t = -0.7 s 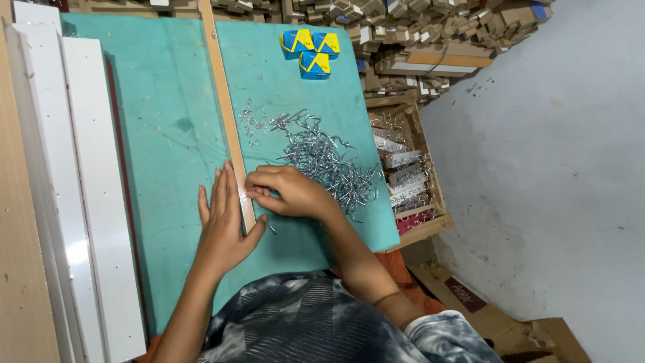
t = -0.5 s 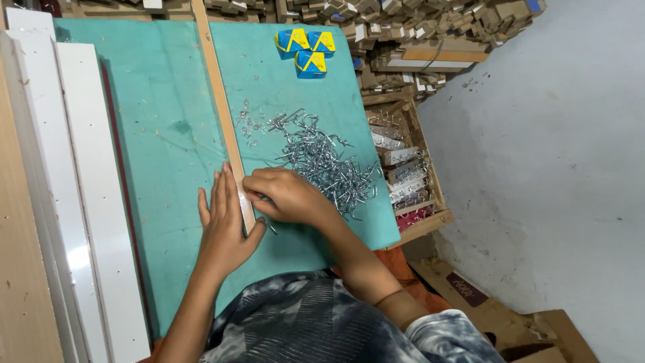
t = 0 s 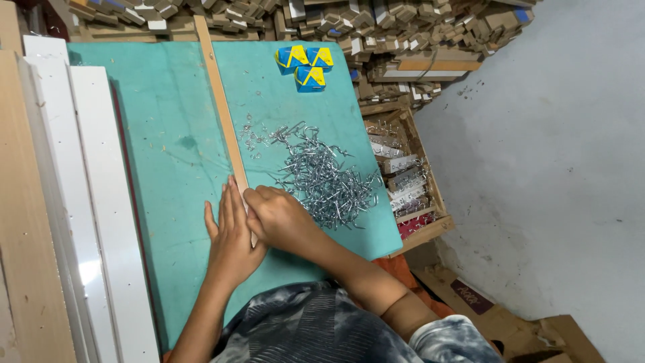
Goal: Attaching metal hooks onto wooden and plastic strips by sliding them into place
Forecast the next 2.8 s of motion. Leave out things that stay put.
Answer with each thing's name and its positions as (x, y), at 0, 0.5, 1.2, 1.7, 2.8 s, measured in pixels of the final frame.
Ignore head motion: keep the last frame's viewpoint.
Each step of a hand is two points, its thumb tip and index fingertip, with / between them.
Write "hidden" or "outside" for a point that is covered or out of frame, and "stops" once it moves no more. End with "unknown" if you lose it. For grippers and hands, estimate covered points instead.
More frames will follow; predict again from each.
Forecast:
right hand: (248, 211)/(248, 204) (248, 210)/(245, 205) (247, 210)/(257, 216) (252, 220)/(244, 208) (256, 216)/(239, 205)

